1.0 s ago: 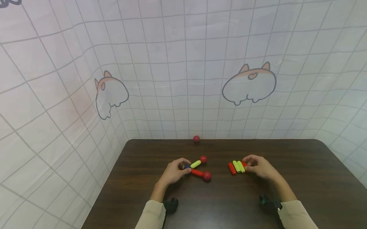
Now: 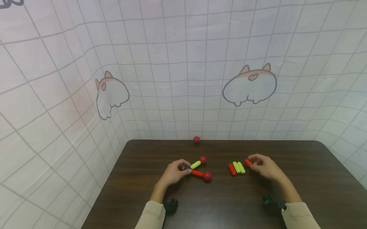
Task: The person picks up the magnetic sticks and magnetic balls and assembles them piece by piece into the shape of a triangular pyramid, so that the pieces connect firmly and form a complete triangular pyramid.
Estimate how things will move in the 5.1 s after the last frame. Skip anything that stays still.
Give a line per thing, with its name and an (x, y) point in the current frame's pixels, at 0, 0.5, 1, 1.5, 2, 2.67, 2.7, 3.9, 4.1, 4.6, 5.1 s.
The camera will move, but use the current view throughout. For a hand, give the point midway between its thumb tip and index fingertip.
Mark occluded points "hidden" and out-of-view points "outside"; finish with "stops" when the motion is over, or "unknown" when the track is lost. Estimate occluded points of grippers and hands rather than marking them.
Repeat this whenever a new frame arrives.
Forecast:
red magnetic stick: (249, 163) (244, 160) (236, 159) (218, 164) (208, 163) (206, 165) stops
right hand: (246, 161) (240, 157) (232, 157) (215, 160) (205, 160) (204, 162) (204, 162) (205, 167) (206, 168) (216, 159) (236, 156)

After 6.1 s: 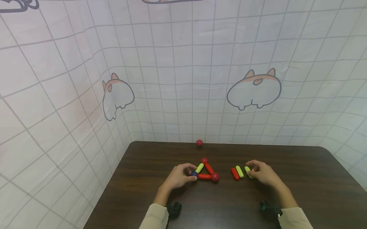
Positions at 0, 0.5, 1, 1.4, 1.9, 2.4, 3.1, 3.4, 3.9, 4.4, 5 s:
magnetic ball-and-stick assembly: (204, 173) (204, 173) (204, 173) (204, 173) (204, 173) (205, 173) (206, 174) (207, 175) (209, 179) (212, 183) (211, 180)
red magnetic stick: (209, 169) (209, 169) (209, 169) (209, 169) (209, 169) (210, 169) (210, 169) (210, 170) (210, 173) (211, 176) (208, 173)
yellow magnetic stick: (248, 172) (249, 169) (241, 163) (232, 163) (221, 168) (218, 171) (218, 170) (218, 169) (220, 170) (221, 169) (216, 165)
left hand: (196, 171) (196, 171) (196, 171) (196, 171) (196, 171) (197, 171) (200, 172) (201, 171) (202, 170) (202, 176) (200, 174)
right hand: (244, 167) (245, 165) (237, 159) (229, 160) (219, 165) (215, 169) (215, 169) (215, 169) (216, 171) (222, 167) (238, 162)

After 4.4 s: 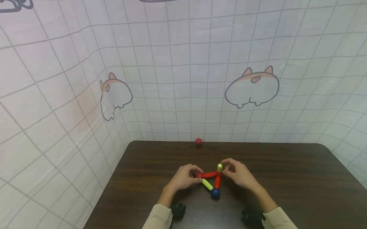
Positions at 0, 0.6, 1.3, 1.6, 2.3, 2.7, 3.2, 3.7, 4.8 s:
magnetic ball-and-stick assembly: (212, 181) (210, 179) (209, 176) stops
red magnetic stick: (210, 175) (207, 172) (205, 170) stops
yellow magnetic stick: (220, 168) (215, 163) (213, 160) (213, 160) (213, 160) (213, 160) (213, 160) (211, 158) (211, 157)
yellow magnetic stick: (238, 167) (238, 167) (241, 169) (242, 170) (241, 165) (237, 163) (231, 163) (224, 167) (218, 171)
right hand: (221, 165) (237, 160) (239, 165) (239, 166) (238, 162) (233, 160) (229, 159) (220, 164) (215, 171)

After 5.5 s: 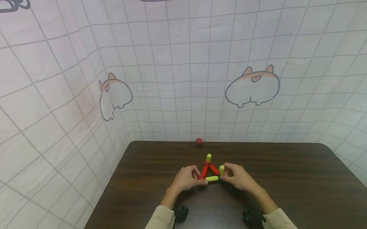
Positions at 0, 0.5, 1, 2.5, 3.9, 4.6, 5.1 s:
red magnetic stick: (205, 171) (205, 176) (204, 178) (204, 180) (204, 179) (206, 179) (208, 178)
yellow magnetic stick: (209, 158) (205, 162) (202, 165) (198, 166) (198, 165) (198, 166) (198, 168)
yellow magnetic stick: (222, 170) (223, 169) (221, 168) (215, 162) (215, 160) (213, 159) (210, 156)
red magnetic stick: hidden hidden hidden (236, 170) (215, 171) (214, 175) (217, 172)
left hand: (202, 178) (201, 174) (202, 171) (197, 168) stops
right hand: (219, 172) (220, 172) (222, 169) (233, 168) (211, 170) (212, 174) (215, 172)

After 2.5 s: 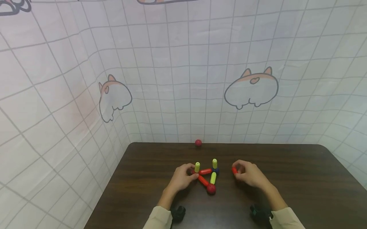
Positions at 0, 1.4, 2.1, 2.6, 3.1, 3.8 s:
yellow magnetic stick: (214, 163) (214, 162) (212, 161) (209, 158) stops
red magnetic stick: (235, 171) (214, 172) (213, 176) (216, 173) stops
right hand: (232, 170) (210, 171) (211, 176) (214, 174) stops

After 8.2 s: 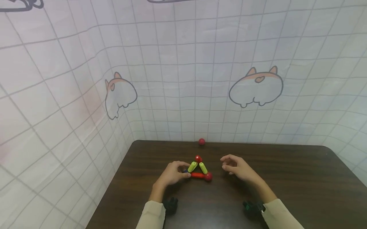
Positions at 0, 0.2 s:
right hand: (220, 162) (215, 154)

